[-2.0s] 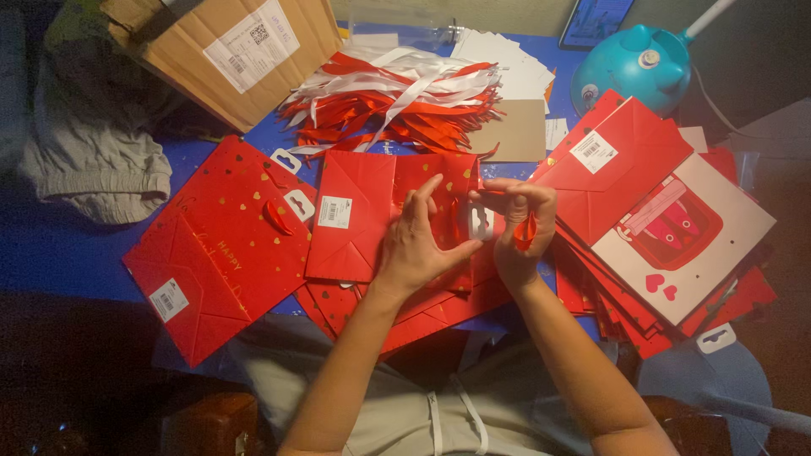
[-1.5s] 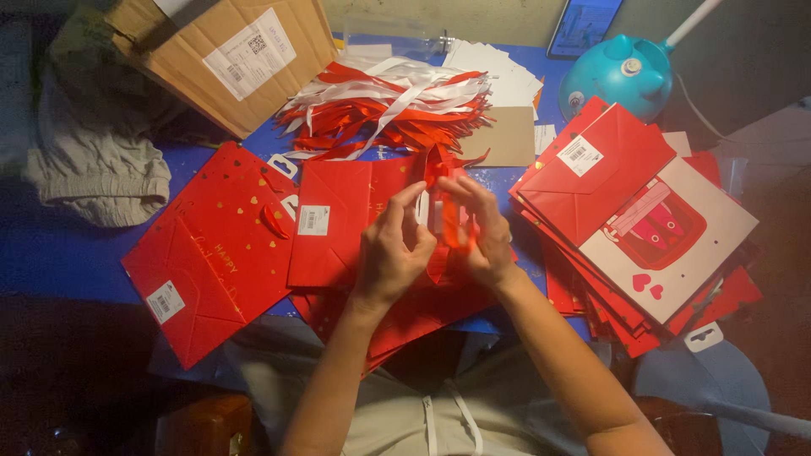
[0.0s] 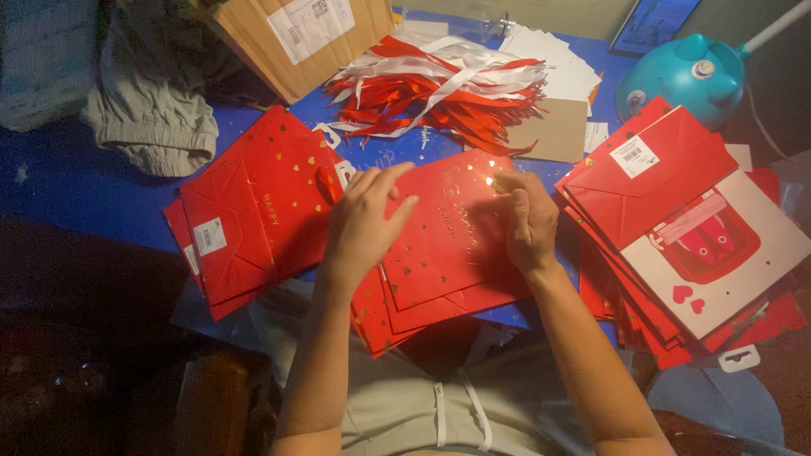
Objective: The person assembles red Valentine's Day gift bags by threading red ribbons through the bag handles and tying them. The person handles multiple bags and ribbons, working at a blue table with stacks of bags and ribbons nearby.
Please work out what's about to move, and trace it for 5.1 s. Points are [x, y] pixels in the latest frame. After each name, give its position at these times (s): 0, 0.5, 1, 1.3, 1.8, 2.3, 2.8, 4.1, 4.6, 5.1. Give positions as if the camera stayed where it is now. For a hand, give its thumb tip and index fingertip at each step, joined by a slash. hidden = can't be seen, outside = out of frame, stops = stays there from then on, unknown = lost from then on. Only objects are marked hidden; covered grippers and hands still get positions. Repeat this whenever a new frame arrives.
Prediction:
red Valentine's gift bag with gold hearts: [450, 232] [450, 232] [450, 232] [450, 232] [450, 232] [450, 240] [462, 253] [350, 255] [352, 253] [409, 208]
red satin ribbon: hidden hidden hidden hidden [488, 150] [546, 147] [570, 140] [539, 230] [517, 175] [514, 169]
left hand: [414, 199]/[410, 167] [492, 155]/[489, 131] [501, 172]/[506, 145] [509, 173]/[514, 147] [494, 173]/[504, 157] [401, 200]/[391, 170] [406, 220]/[390, 196] [445, 308]/[446, 272] [445, 254]/[423, 216] [493, 249]/[472, 226]
right hand: [519, 187]/[501, 176] [489, 190]/[487, 183] [540, 167]/[536, 149] [547, 156]/[546, 135] [504, 160]/[508, 155] [570, 185]/[591, 152] [621, 177]/[616, 143] [562, 214]/[563, 193] [513, 196]/[505, 186] [527, 162]/[520, 156]

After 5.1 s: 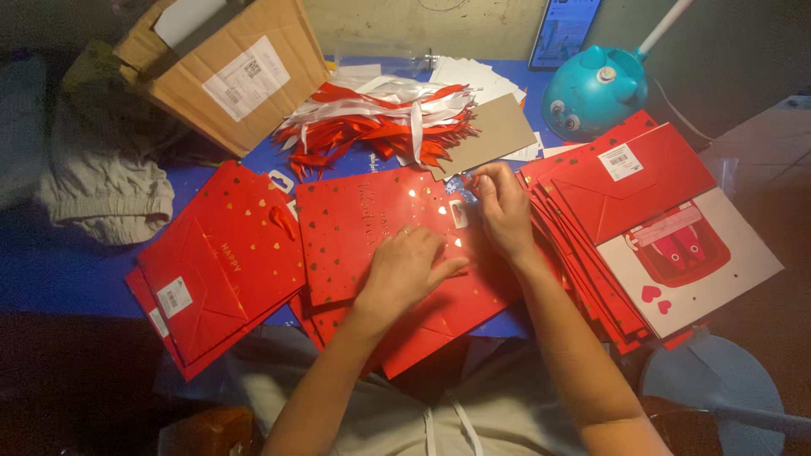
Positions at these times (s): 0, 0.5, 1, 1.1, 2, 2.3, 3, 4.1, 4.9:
red Valentine's gift bag with gold hearts: [378, 236] [367, 233] [359, 233] [357, 234] [354, 232] [356, 231] [361, 230] stops
red satin ribbon: [470, 184] [467, 192] [464, 190] [466, 194] [474, 205] [475, 203] [477, 206] [503, 214] [508, 227]
left hand: [463, 262]/[441, 243] [449, 241]/[428, 221] [434, 238]/[418, 233] [430, 238]/[417, 233] [417, 239]/[415, 232] [419, 238]/[417, 231] [419, 239]/[422, 231] [421, 236]/[420, 236] [413, 225]/[411, 230]
right hand: [480, 175]/[473, 171] [459, 214]/[458, 206] [456, 219]/[457, 215] [444, 228]/[445, 224] [433, 244]/[435, 238] [435, 242]/[437, 235] [436, 244]/[441, 234] [439, 244]/[444, 233] [439, 243]/[438, 229]

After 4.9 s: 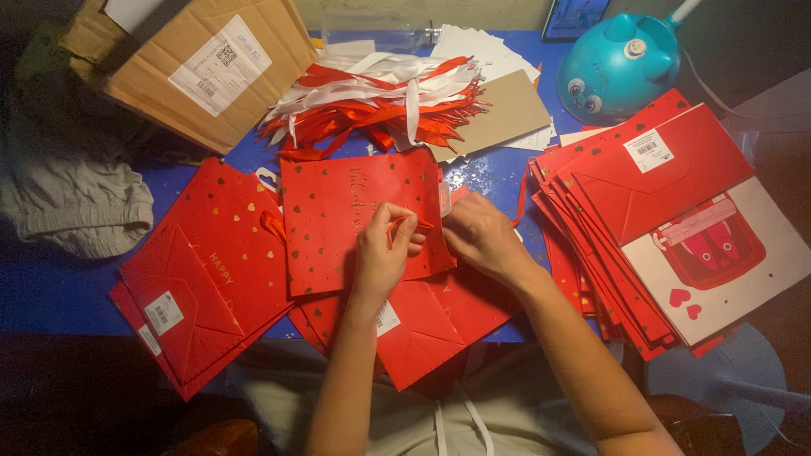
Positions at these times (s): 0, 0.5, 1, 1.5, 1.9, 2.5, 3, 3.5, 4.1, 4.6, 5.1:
red Valentine's gift bag with gold hearts: [365, 223] [365, 221] [366, 221] [371, 222] [372, 221] [374, 220] [374, 219] [370, 217] [399, 227] stops
red satin ribbon: [517, 215] [407, 228] [390, 228] [379, 222] [405, 205] [395, 200] [402, 203] [392, 198] [398, 230] [381, 237] [427, 225]
left hand: [415, 215]/[414, 220] [422, 221]/[421, 223] [425, 225]/[428, 220] [418, 218]/[421, 225] [436, 234]/[430, 213] [419, 219]/[419, 215] [434, 236]/[433, 233] [427, 226]/[430, 218] [319, 205]/[330, 194] [258, 211]/[275, 212] [445, 178]/[436, 191]
right hand: [444, 234]/[442, 219] [444, 232]/[443, 217] [443, 233]/[440, 218] [450, 248]/[438, 234] [450, 242]/[431, 218] [456, 230]/[446, 216] [449, 234]/[451, 219] [454, 229]/[457, 225] [476, 203]/[487, 222] [482, 200]/[477, 187] [481, 205]/[464, 166]

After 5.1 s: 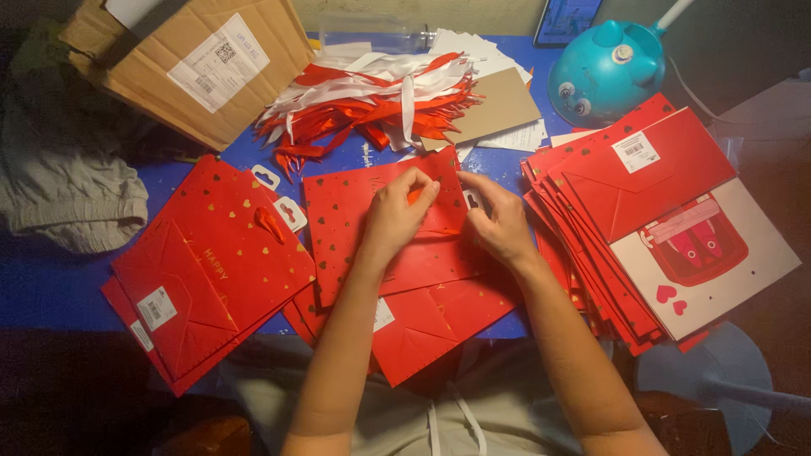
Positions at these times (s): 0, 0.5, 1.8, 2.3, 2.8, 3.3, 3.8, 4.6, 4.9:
red Valentine's gift bag with gold hearts: [390, 227] [395, 230] [392, 238] [394, 236] [393, 235] [400, 234] stops
red satin ribbon: [421, 225] [428, 234] [413, 255] [412, 256] [411, 250] [420, 238] [422, 232] [419, 225] [419, 226]
left hand: [439, 179]/[430, 192] [444, 192]/[435, 197] [440, 208]/[438, 215] [438, 214]/[435, 226] [438, 206]/[439, 218] [437, 191]/[443, 204] [435, 185]/[440, 207] [428, 178]/[433, 206] [427, 176]/[430, 207]
right hand: [474, 206]/[458, 168] [479, 214]/[461, 177] [450, 209]/[450, 194] [468, 188]/[465, 182] [463, 197]/[460, 191] [461, 198]/[457, 188] [474, 180]/[471, 170] [486, 173]/[480, 171] [458, 199]/[454, 181]

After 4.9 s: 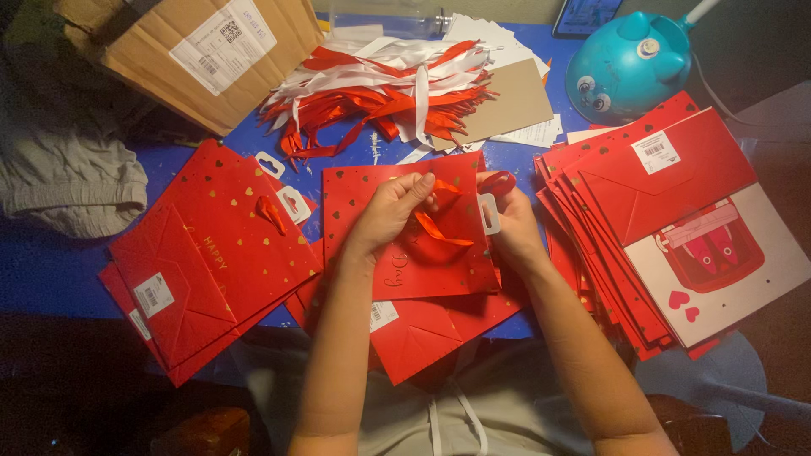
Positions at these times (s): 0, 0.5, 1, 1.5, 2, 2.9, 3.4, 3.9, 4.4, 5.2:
red Valentine's gift bag with gold hearts: [408, 228] [409, 228] [409, 228] [409, 229] [409, 229] [407, 229] [399, 229] [389, 229] [421, 203] [394, 220]
red satin ribbon: [424, 219] [428, 209] [441, 203] [455, 208] [455, 210] [457, 196] [469, 193] [483, 190] [498, 187] hidden
left hand: [435, 168]/[437, 200] [436, 168]/[444, 196] [431, 184]/[447, 184] [449, 192]/[462, 179] [451, 190]/[461, 200] [463, 208]/[454, 165] [420, 203]/[429, 168] [417, 194]/[426, 176] [304, 216]/[303, 206] [422, 141]/[421, 130]
right hand: [465, 193]/[462, 174] [478, 173]/[475, 163] [469, 188]/[469, 176] [482, 183]/[477, 169] [482, 178]/[477, 181] [509, 173]/[502, 172] [475, 227]/[468, 180] [473, 201]/[459, 177] [487, 204]/[530, 186] [496, 179]/[495, 203]

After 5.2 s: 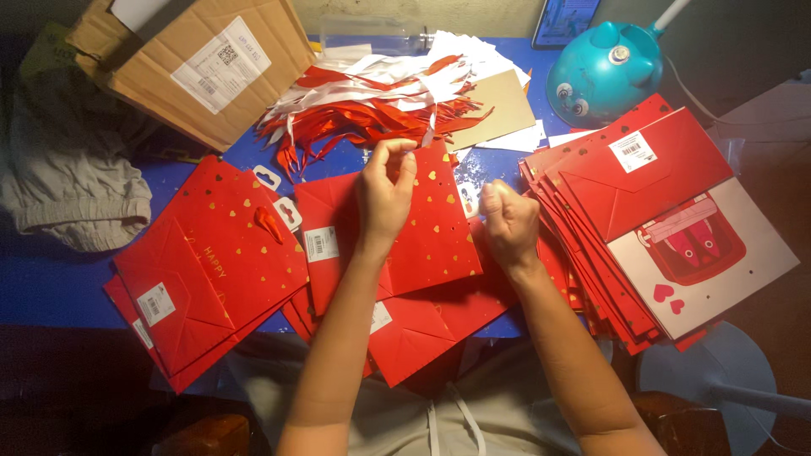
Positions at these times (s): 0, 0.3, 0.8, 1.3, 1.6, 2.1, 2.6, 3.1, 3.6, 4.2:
red Valentine's gift bag with gold hearts: [387, 225] [386, 231] [386, 231] [386, 231] [386, 231] [386, 231] [386, 231] [385, 232] [351, 199] [350, 199]
red satin ribbon: hidden hidden hidden [422, 142] [459, 145] [467, 158] [481, 233] [471, 205] [506, 248] [496, 294]
left hand: [413, 150]/[413, 140] [426, 164]/[421, 137] [410, 133]/[406, 127] [418, 146]/[411, 141] [450, 178]/[448, 173] [453, 200]/[450, 198] [448, 259]/[454, 271] [474, 212]/[446, 181] [423, 193]/[416, 178] [416, 197]/[409, 201]
right hand: [487, 185]/[488, 208] [469, 189]/[467, 191] [422, 157]/[418, 137] [451, 158]/[444, 151] [467, 143]/[457, 146] [474, 134]/[462, 137] [503, 124]/[487, 118] [465, 137]/[467, 120] [444, 151]/[442, 146] [424, 230]/[426, 219]

